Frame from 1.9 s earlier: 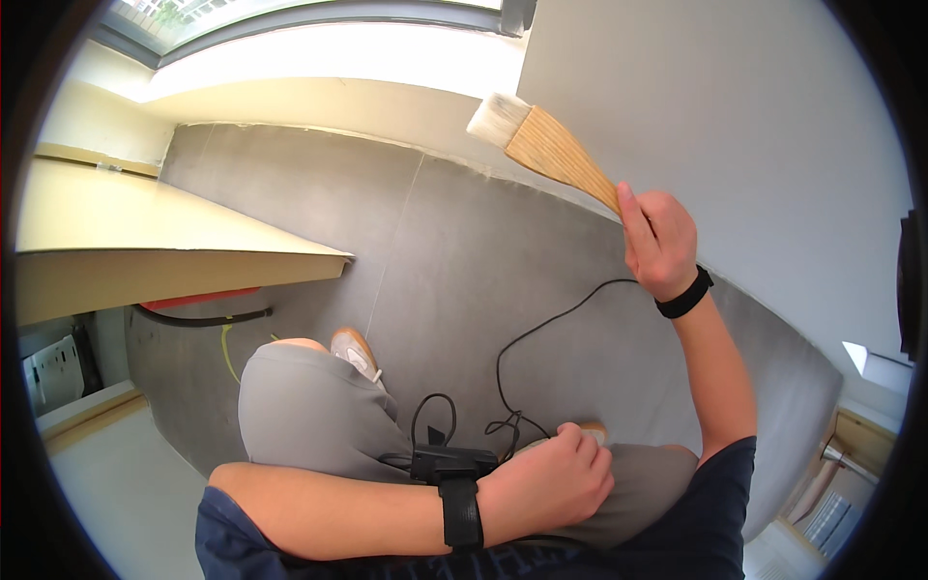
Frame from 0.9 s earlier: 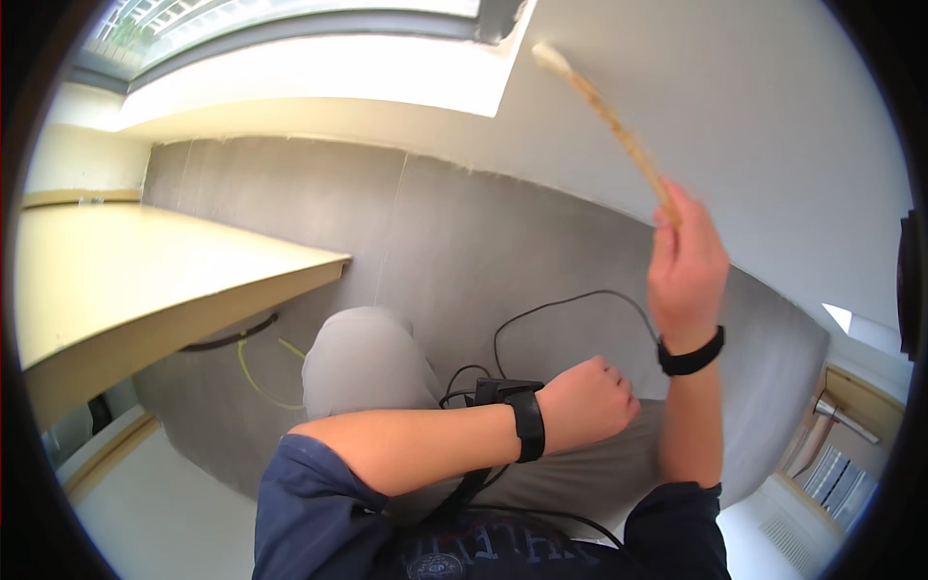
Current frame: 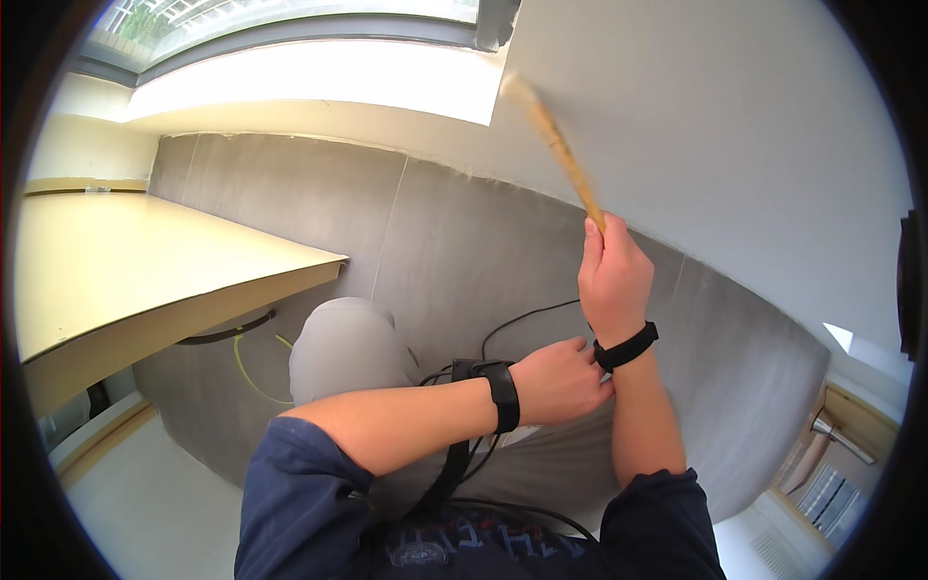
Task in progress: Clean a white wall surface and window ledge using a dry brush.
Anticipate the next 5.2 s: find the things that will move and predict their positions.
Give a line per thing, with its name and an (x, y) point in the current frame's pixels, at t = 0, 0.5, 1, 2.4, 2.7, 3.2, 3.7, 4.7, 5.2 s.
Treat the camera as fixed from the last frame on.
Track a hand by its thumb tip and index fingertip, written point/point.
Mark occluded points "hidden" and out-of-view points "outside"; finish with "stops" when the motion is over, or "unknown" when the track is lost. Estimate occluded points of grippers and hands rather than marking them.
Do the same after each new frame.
wooden flat brush with white bristles: (555, 141) (538, 149) (547, 147) hidden hidden hidden hidden hidden hidden
left hand: (583, 387)/(590, 375) (581, 390)/(583, 379) (577, 396)/(575, 387) unknown
right hand: (588, 222)/(595, 220) (574, 222)/(580, 222) (573, 230)/(577, 227) unknown

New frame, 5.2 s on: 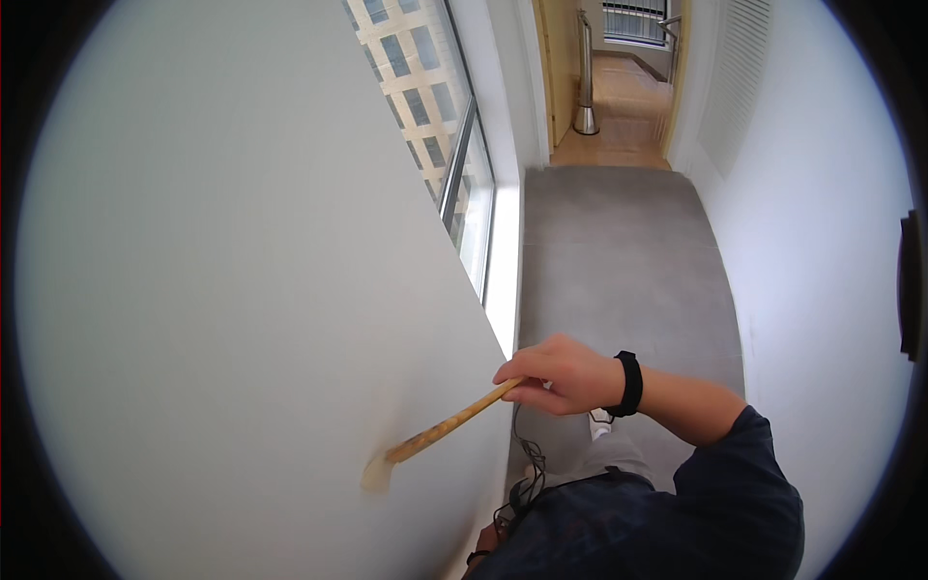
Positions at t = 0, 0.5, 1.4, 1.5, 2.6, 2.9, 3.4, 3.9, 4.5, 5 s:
wooden flat brush with white bristles: (435, 434) (469, 267) (524, 290) (511, 260) (485, 244) (491, 201) (482, 262) (417, 240) (435, 246) (456, 259)
left hand: (508, 524)/(505, 525) (552, 495)/(552, 503) (594, 453)/(595, 458) (593, 454)/(594, 458) (669, 437)/(657, 452) (682, 407)/(675, 419) (663, 381)/(663, 397) (626, 328)/(626, 342) (643, 346)/(647, 354) (649, 345)/(650, 353)
right hand: (509, 398)/(506, 385) (525, 247)/(517, 245) (551, 274)/(556, 288) (547, 244)/(547, 260) (519, 221)/(522, 237) (529, 171)/(529, 190) (499, 229)/(507, 238) (443, 211)/(452, 224) (462, 220)/(476, 231) (481, 232)/(492, 241)

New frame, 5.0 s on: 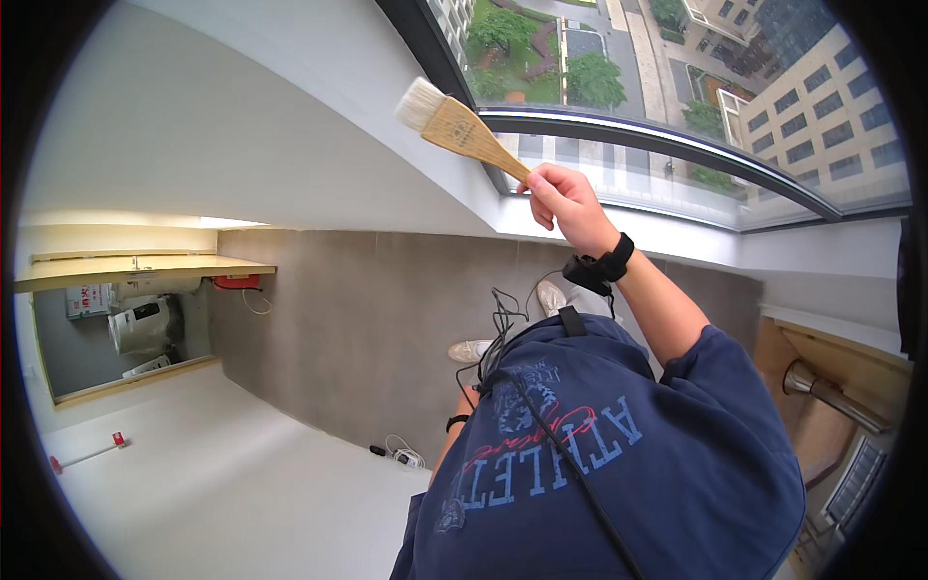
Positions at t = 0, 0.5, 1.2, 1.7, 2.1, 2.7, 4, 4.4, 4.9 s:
wooden flat brush with white bristles: (470, 138) (489, 140) (458, 82) (485, 142) outside outside (470, 132) (495, 138) (492, 227)
right hand: (531, 172)/(523, 191) (534, 170)/(528, 191) (521, 138)/(505, 160) (532, 192)/(521, 215) outside outside (534, 128)/(534, 151) (573, 135)/(565, 161) (577, 207)/(574, 213)

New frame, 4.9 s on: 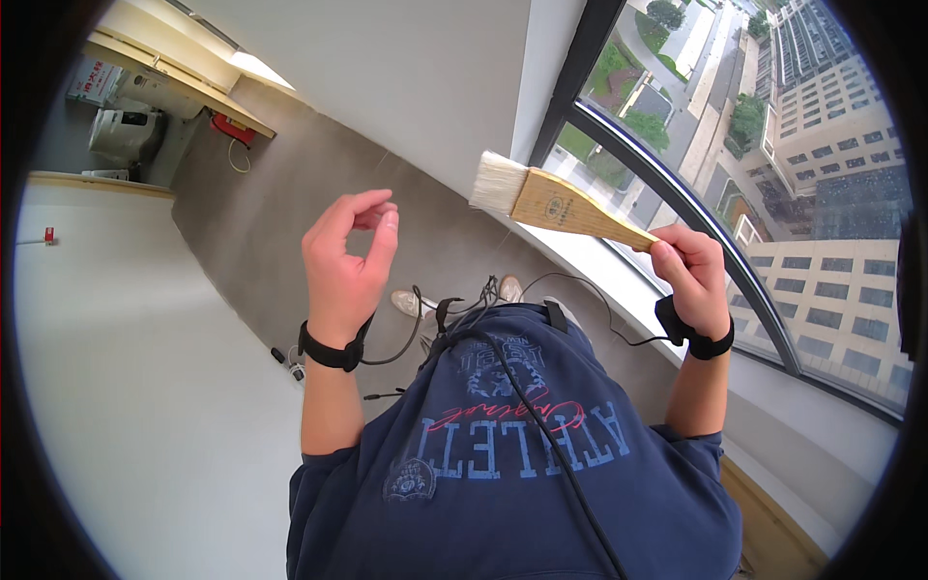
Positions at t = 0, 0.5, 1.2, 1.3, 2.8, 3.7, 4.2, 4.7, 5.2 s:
wooden flat brush with white bristles: (566, 210) (546, 236) (544, 234) (544, 232) (555, 238) (574, 205) (564, 252) (561, 249) (559, 247)
left hand: (387, 211)/(384, 193) (448, 219)/(448, 189) (444, 219)/(441, 213) (442, 218)/(439, 212) (453, 222)/(448, 218) (480, 231)/(478, 217) (492, 230)/(497, 201) (483, 226)/(491, 208) (474, 225)/(472, 214)
right hand: (652, 241)/(641, 243) (635, 255)/(630, 254) (635, 254)/(629, 252) (636, 252)/(630, 250) (641, 259)/(636, 257) (611, 257)/(606, 291) (609, 260)/(597, 292) stops

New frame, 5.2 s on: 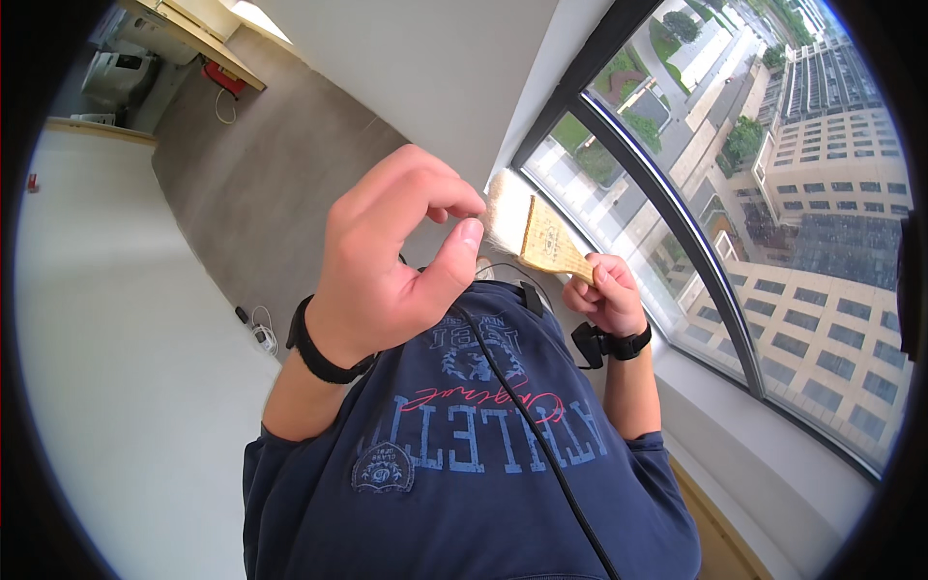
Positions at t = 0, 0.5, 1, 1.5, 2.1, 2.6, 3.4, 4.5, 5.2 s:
wooden flat brush with white bristles: (548, 242) (552, 239) (568, 234) (671, 191) (529, 229) (547, 299) (483, 420) (523, 484) (655, 444)
left hand: (467, 216)/(467, 204) (463, 213)/(456, 209) (420, 194)/(419, 174) (413, 211)/(431, 170) (375, 265)/(378, 257) (368, 275)/(367, 274) (363, 293)/(372, 281) (501, 352)/(509, 333) unknown
right hand: (602, 263)/(583, 289) (613, 266)/(592, 282) (626, 263)/(606, 286) (659, 250)/(645, 284) (566, 262)/(555, 282) (554, 316)/(548, 306) (482, 433)/(488, 422) (537, 488)/(525, 485) (666, 442)/(652, 445)

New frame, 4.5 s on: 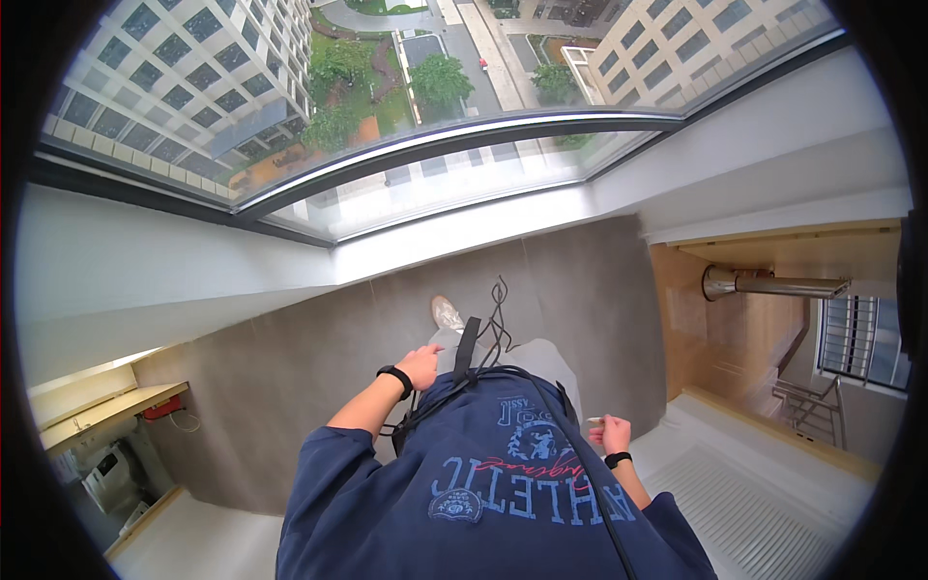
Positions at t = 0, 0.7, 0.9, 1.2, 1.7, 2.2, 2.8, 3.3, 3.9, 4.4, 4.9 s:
wooden flat brush with white bristles: (594, 420) (643, 280) (635, 251) (599, 215) (589, 218) (593, 229) (603, 251) (607, 246) (588, 243) (602, 262) (585, 245)
right hand: (607, 412)/(598, 419) (649, 268)/(645, 282) (636, 240)/(638, 253) (598, 206)/(604, 218) (586, 220)/(594, 228) (587, 232)/(594, 244) (600, 250)/(604, 263) (605, 243)/(609, 255) (586, 240)/(590, 251) (599, 256)/(600, 266) (586, 240)/(584, 247)

